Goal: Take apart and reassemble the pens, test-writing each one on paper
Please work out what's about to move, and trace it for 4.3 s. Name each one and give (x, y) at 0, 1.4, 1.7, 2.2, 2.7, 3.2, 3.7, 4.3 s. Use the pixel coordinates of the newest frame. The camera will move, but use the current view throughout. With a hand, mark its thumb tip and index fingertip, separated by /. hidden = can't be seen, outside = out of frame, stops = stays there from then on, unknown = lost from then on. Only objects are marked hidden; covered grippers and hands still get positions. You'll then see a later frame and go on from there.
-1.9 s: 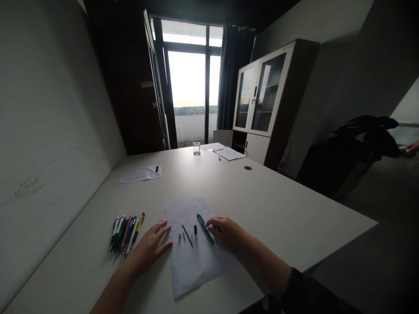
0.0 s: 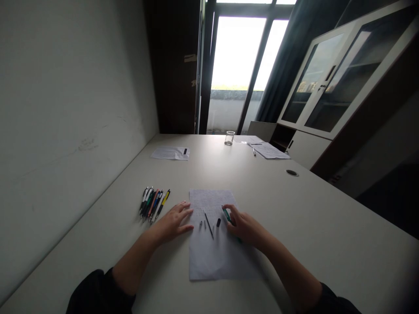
green pen barrel: (229, 219) (208, 217) (207, 213) (201, 208) (202, 210) (202, 210) (202, 212) (202, 213)
black pen grip sleeve: (219, 222) hidden hidden (219, 222) (220, 208) (219, 208) (215, 212) (211, 214)
left hand: (191, 228)/(195, 211) (206, 222)/(210, 214) (200, 217)/(201, 215) (192, 212)/(201, 206) (192, 214)/(201, 208) (192, 214)/(202, 209) (194, 216)/(204, 209) (195, 216)/(207, 210)
right hand: (232, 224)/(223, 210) (215, 220)/(212, 217) (217, 222)/(215, 211) (221, 224)/(218, 219) (227, 211)/(225, 208) (226, 211)/(225, 208) (221, 215)/(220, 212) (215, 219)/(214, 215)

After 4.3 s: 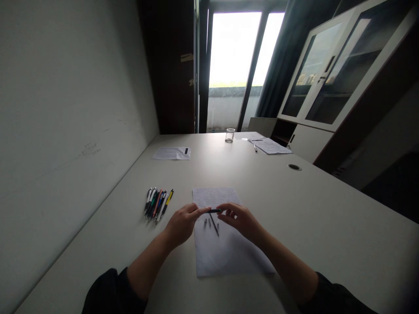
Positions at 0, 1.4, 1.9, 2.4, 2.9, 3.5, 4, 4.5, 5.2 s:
black pen grip sleeve: (215, 211) (214, 209) (214, 211) (214, 210) (213, 207) (208, 204) (208, 203) (210, 205) (211, 207)
thin ink refill: (214, 224) (214, 224) (214, 224) (214, 224) (214, 224) (217, 229) (218, 226) (229, 211) (226, 200)
left hand: (199, 214)/(210, 207) (198, 214)/(209, 207) (199, 215)/(209, 209) (199, 216)/(207, 210) (197, 214)/(204, 210) stops
right hand: (219, 216)/(218, 212) (223, 211)/(220, 210) (222, 212)/(226, 211) (223, 211)/(223, 211) (220, 217)/(216, 217) (219, 229)/(218, 229) (220, 225)/(219, 227) (228, 208)/(226, 206) (240, 196)/(239, 195)

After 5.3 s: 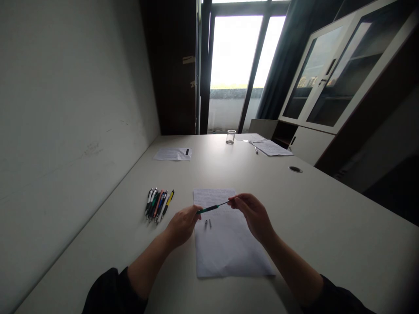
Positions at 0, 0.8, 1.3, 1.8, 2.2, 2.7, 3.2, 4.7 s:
small pen spring: (210, 223) (210, 223) (210, 223) (210, 223) (210, 223) (210, 223) (213, 218) (222, 204)
right hand: (238, 200)/(236, 198) (226, 209)/(225, 209) (225, 210)/(226, 215) (225, 209)/(225, 213) (214, 223)/(211, 217) (210, 225)/(208, 221) (215, 223)/(213, 218) (228, 203)/(228, 201)

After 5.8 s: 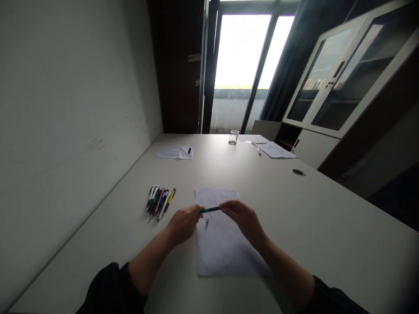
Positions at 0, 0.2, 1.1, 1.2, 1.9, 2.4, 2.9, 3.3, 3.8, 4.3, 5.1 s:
silver pen tip cone: (208, 222) (208, 222) (208, 222) (208, 222) (209, 224) (224, 205) (221, 207) (220, 209) (221, 210) stops
right hand: (224, 210)/(223, 206) (226, 207)/(225, 206) (221, 212)/(221, 215) (218, 218)/(213, 217) (214, 225)/(208, 228) (226, 207)/(225, 205) (224, 208)/(223, 207) (223, 210)/(221, 207) (223, 210)/(221, 210) (222, 212)/(221, 210) (222, 209)/(222, 214)

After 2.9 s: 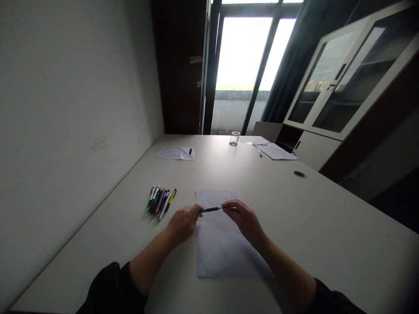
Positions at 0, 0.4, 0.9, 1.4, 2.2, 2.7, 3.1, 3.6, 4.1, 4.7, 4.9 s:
right hand: (225, 209)/(224, 208) (224, 211)/(222, 208) (224, 211)/(222, 211) (223, 213)/(222, 211) (223, 210)/(223, 215) (223, 213)/(223, 215) (225, 210)/(225, 220) (225, 212)/(224, 216) (224, 213)/(223, 210) (224, 213)/(223, 212) (225, 212)/(224, 214)

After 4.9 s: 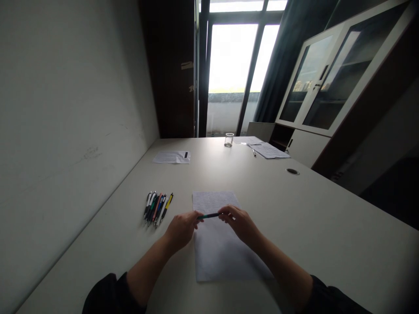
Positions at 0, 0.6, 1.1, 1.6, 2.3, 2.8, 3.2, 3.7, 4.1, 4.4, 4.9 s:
green pen barrel: (205, 216) (205, 216) (207, 219) (207, 212) (207, 212) (207, 211) (208, 213) (210, 215) (212, 220) (227, 203) (235, 203)
black pen grip sleeve: (213, 215) (213, 215) (215, 218) (218, 211) (217, 212) (217, 211) (218, 213) (219, 216) (224, 216) (228, 216) (230, 215)
silver pen tip cone: (219, 214) hidden hidden hidden hidden hidden hidden hidden hidden (229, 224) (226, 222)
left hand: (198, 220)/(204, 219) (198, 220)/(204, 219) (198, 222)/(205, 220) (199, 216)/(202, 213) (197, 214)/(199, 213) (197, 214)/(198, 211) (197, 215)/(199, 214) (201, 218)/(202, 214) (204, 221)/(204, 216) (200, 214)/(199, 207) (199, 214)/(199, 209)
right hand: (221, 214)/(220, 216) (220, 216)/(219, 216) (222, 216)/(224, 225) (226, 210)/(226, 219) (224, 210)/(227, 222) (225, 211)/(226, 220) (225, 211)/(228, 223) (219, 220)/(215, 215) (219, 224)/(214, 220) (227, 211)/(230, 191) (232, 206)/(241, 186)

